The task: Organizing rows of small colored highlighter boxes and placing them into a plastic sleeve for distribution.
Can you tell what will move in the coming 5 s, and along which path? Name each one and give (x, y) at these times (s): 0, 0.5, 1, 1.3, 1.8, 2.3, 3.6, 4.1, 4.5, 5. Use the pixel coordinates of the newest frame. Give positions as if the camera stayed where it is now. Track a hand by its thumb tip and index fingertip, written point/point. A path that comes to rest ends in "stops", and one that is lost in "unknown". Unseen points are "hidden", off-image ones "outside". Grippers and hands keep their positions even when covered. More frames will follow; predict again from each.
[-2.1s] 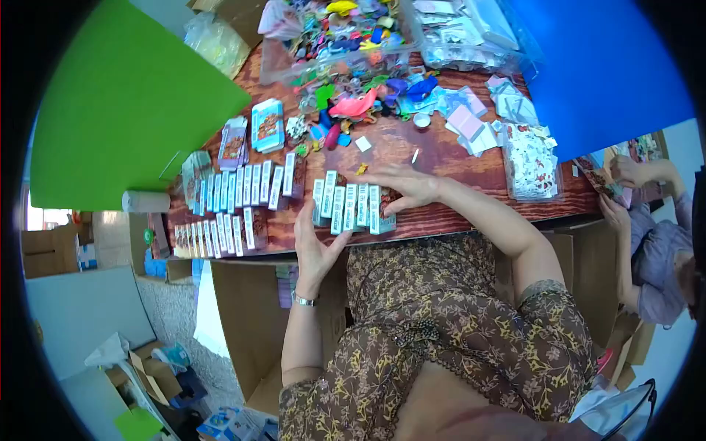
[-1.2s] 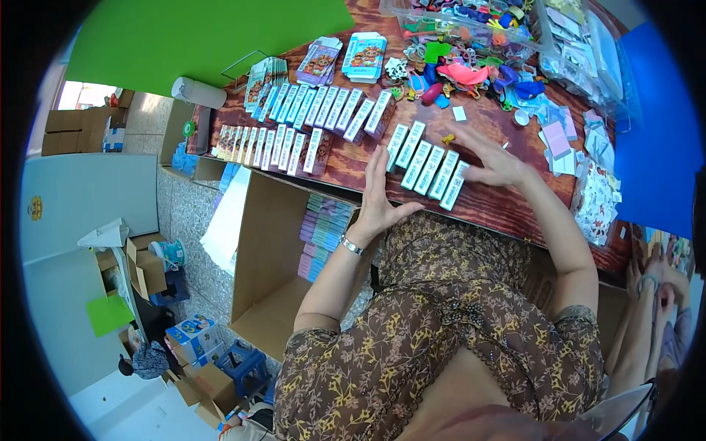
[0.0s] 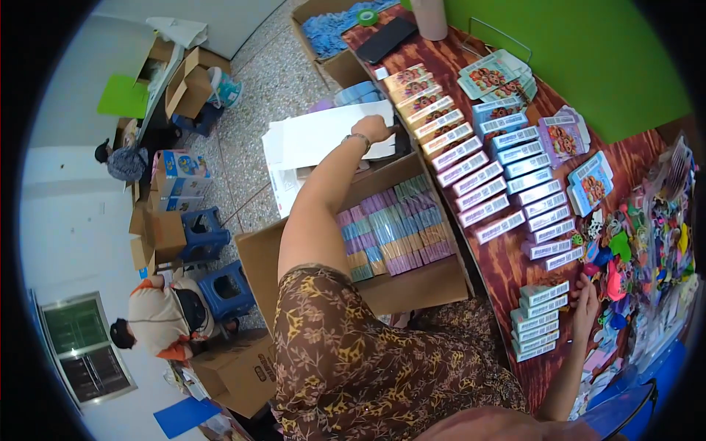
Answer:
white cardboard display tray: (328, 135) (322, 134) (310, 141) (287, 150) (313, 135) (278, 374) (556, 391) (558, 386) (564, 394) (554, 386)
left hand: (397, 130)/(379, 132) (379, 136)/(373, 135) (333, 128)/(324, 142) (312, 128)/(310, 133) (298, 105)/(299, 112) outside (609, 318)/(616, 299) (609, 311)/(610, 302) (606, 327)/(609, 333) (599, 323)/(599, 324)
right hand: (586, 286)/(583, 275) (580, 291)/(579, 280) (584, 283)/(583, 272) (592, 285)/(592, 272) (581, 306)/(583, 294) (442, 374)/outside (603, 364)/(611, 361) (603, 352)/(605, 352) (604, 350)/(606, 353) (592, 351)/(593, 347)

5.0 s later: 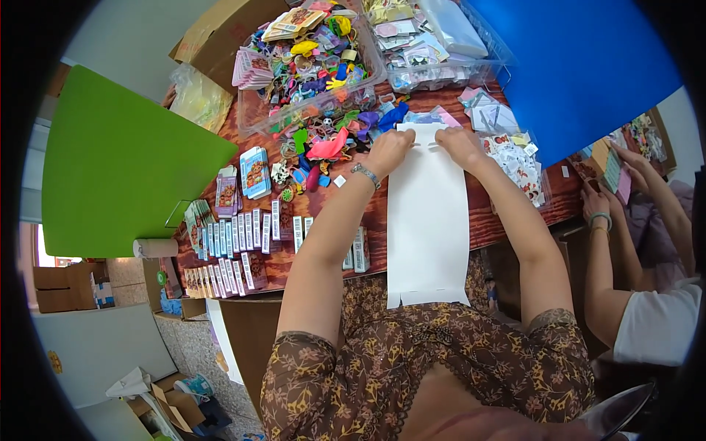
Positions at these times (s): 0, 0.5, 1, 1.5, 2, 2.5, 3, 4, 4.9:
right hand: (444, 145)/(442, 143) (438, 135)/(432, 128) (450, 139)/(449, 116) (455, 152)/(450, 144) (448, 146)/(440, 135) (446, 142)/(440, 138) (445, 151)/(437, 147) (441, 157)/(434, 145) (441, 156)/(429, 139)

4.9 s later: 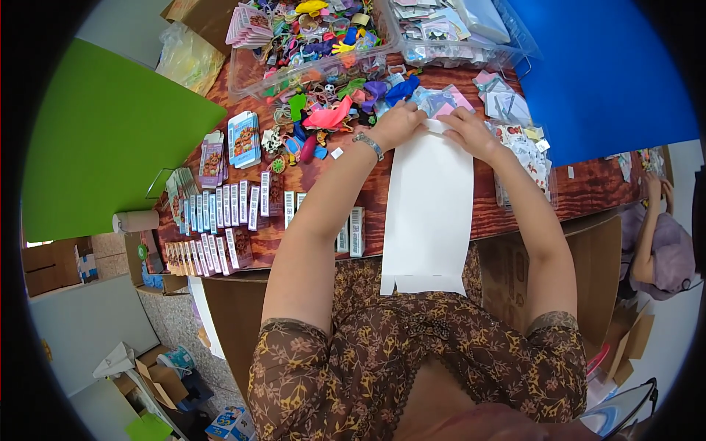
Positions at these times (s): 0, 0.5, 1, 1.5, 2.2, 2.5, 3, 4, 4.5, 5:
white cardboard display tray: (428, 209) (427, 211) (428, 213) (426, 78) (436, 185) (426, 199) (433, 197) (430, 200) (429, 204) (428, 209)
left hand: (422, 129)/(422, 121) (427, 126)/(425, 122) (418, 128)/(421, 125) (292, 75)/(290, 73) (398, 148)/(363, 119) (386, 122)/(374, 110) (394, 128)/(394, 124) (402, 133)/(412, 121) (402, 122)/(410, 95) (409, 123)/(410, 119)
right hand: (449, 138)/(438, 118) (442, 125)/(438, 120) (451, 129)/(447, 125) (600, 147)/(590, 113) (467, 158)/(476, 120) (464, 177)/(467, 135) (458, 115)/(466, 102) (452, 130)/(443, 120) (449, 121)/(441, 103) (449, 126)/(449, 120)

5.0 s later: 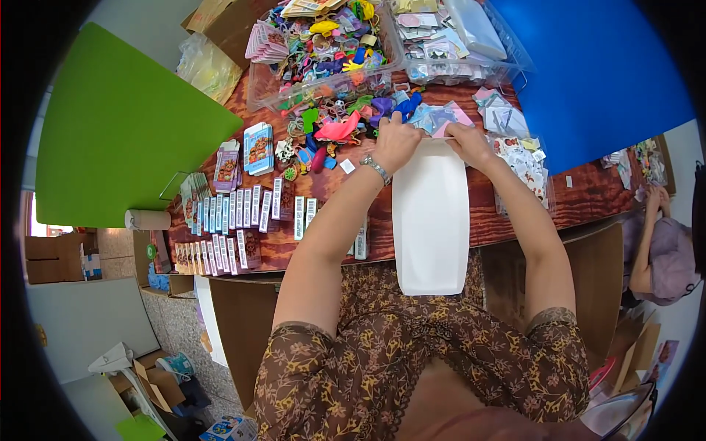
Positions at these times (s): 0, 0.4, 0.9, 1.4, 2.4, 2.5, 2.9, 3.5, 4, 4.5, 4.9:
bunch of mint green boxes: (328, 226) (328, 226) (328, 226) (328, 226) (328, 226) (328, 226) (328, 226) (320, 233) (319, 215) (319, 216) (290, 240)
white cardboard display tray: (430, 217) (431, 219) (431, 222) (434, 220) (455, 189) (446, 191) (438, 199) stops
left hand: (412, 137)/(414, 133) (414, 143)/(419, 137) (416, 152)/(428, 143) (416, 144)/(422, 139) (298, 237)/(283, 224) (301, 243)/(283, 231) (293, 236)/(271, 228) (295, 237)/(294, 226) (285, 237)/(296, 237) (291, 240)/(300, 231) (272, 251)/(286, 238)
right hand: (450, 140)/(450, 135) (450, 143)/(448, 139) (448, 157)/(442, 153) (445, 149)/(440, 141) (539, 198)/(534, 160) (524, 213)/(519, 177) (410, 237)/(399, 213) (349, 248)/(342, 215) (326, 199)/(331, 169) (322, 188)/(329, 169) (307, 209)/(303, 201)

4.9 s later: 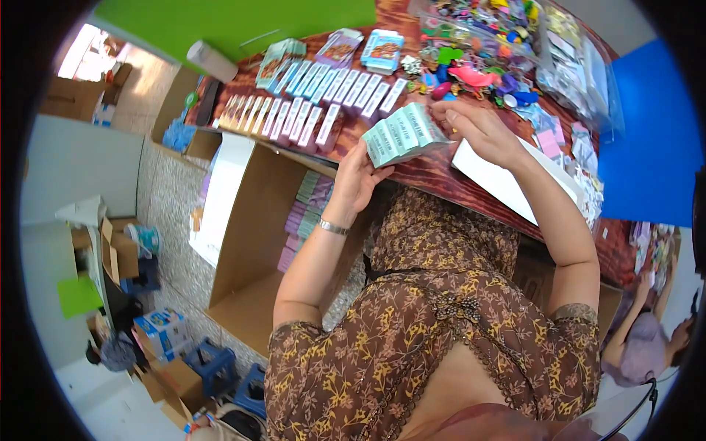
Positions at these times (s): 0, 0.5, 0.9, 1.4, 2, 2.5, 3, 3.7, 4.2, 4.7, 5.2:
bunch of mint green boxes: (404, 135) (504, 137) (485, 141) (449, 132) (440, 119) stops
bunch of purple boxes: (367, 94) (367, 94) (367, 94) (367, 94) (367, 94) (367, 94) (365, 95) (370, 94) (380, 57) (493, 152) (467, 144)
left hand: (364, 140)/(381, 136) (475, 160)/(473, 156) (474, 177)/(458, 161) (439, 164)/(430, 156) (432, 162)/(416, 148) (373, 124)/(357, 112) (344, 103)/(335, 95) (352, 102)/(342, 85) (351, 47)/(348, 33) (534, 119)/(513, 116) (507, 130)/(494, 124)
right hand: (449, 115)/(437, 109) (520, 125)/(514, 109) (495, 130)/(493, 113) (459, 121)/(457, 104) (460, 110)/(454, 81) (418, 96)/(392, 65) (385, 103)/(351, 96) (399, 97)/(356, 89) (420, 69)/(377, 47) (478, 183)/(514, 138) (444, 164)/(493, 130)

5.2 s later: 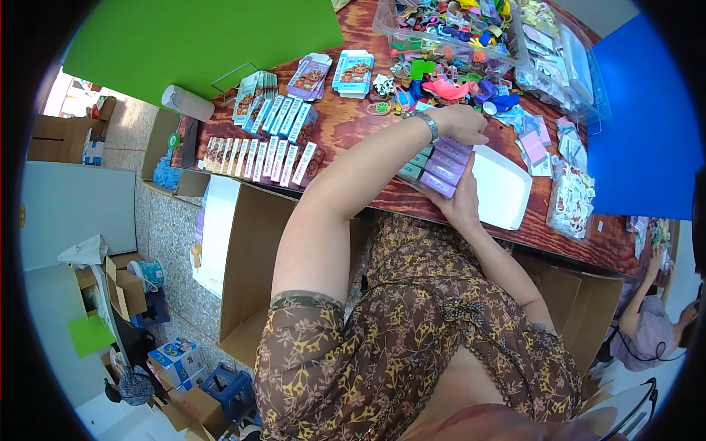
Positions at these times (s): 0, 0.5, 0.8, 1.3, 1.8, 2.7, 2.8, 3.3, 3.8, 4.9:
bunch of purple boxes: (447, 164) (452, 165) (459, 147) (437, 147) (447, 168) stops
bunch of blue boxes: (279, 117) (279, 117) (279, 117) (279, 117) (279, 117) (412, 76) (468, 112) (541, 156) (568, 184) (491, 193)
left hand: (487, 145)/(473, 138) (475, 116)/(470, 110) (461, 188)/(477, 161) (451, 202)/(469, 177) (334, 125)/(327, 120) (369, 16)/(392, 28) (443, 38)/(451, 54) (512, 128)/(505, 118) (528, 204)/(538, 159) (480, 223)/(467, 207)
right hand: (425, 188)/(472, 147) (480, 197)/(494, 155) (483, 144)/(487, 119) (458, 147)/(451, 126) (369, 114)/(344, 86) (448, 127)/(442, 74) (485, 156)/(487, 111) (571, 178)/(565, 151) (581, 192)/(562, 169) (505, 150)/(495, 148)

